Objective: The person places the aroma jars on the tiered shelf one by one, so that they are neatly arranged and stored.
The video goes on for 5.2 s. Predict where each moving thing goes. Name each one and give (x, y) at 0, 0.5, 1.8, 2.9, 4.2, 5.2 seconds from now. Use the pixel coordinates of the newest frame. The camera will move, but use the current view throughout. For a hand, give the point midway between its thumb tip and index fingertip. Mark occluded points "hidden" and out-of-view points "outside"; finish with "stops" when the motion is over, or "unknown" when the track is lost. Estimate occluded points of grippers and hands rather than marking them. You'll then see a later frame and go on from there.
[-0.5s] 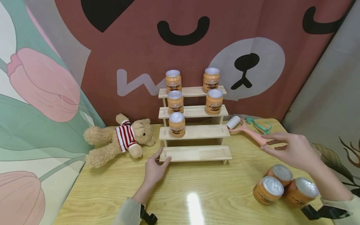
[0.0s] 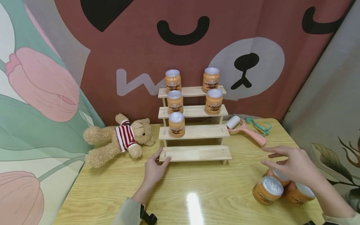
orange aroma jar with silver lid: (268, 190) (268, 190) (261, 185) (231, 127) (215, 123) (214, 124)
right hand: (265, 157) (264, 168) (260, 180) (231, 123) (215, 119) (247, 131)

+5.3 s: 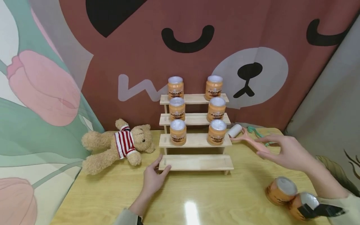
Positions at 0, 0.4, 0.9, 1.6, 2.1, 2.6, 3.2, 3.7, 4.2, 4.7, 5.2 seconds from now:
orange aroma jar with silver lid: (281, 191) (281, 191) (281, 191) (272, 180) (248, 164) (224, 156) (194, 154) (181, 156) (178, 156) stops
right hand: (258, 148) (274, 175) (279, 188) (272, 176) (249, 159) (223, 153) (193, 151) (179, 154) (176, 154) (177, 153) (209, 140)

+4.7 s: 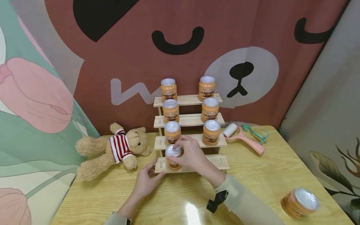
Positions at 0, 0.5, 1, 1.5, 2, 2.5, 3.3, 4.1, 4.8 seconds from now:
orange aroma jar with silver lid: (300, 204) (300, 204) (300, 204) (300, 204) (300, 204) (298, 204) (277, 179) (238, 160) (217, 156)
right hand: (172, 155) (203, 141) (242, 134) (273, 154) (288, 177) (296, 192) (277, 170) (240, 148) (218, 149)

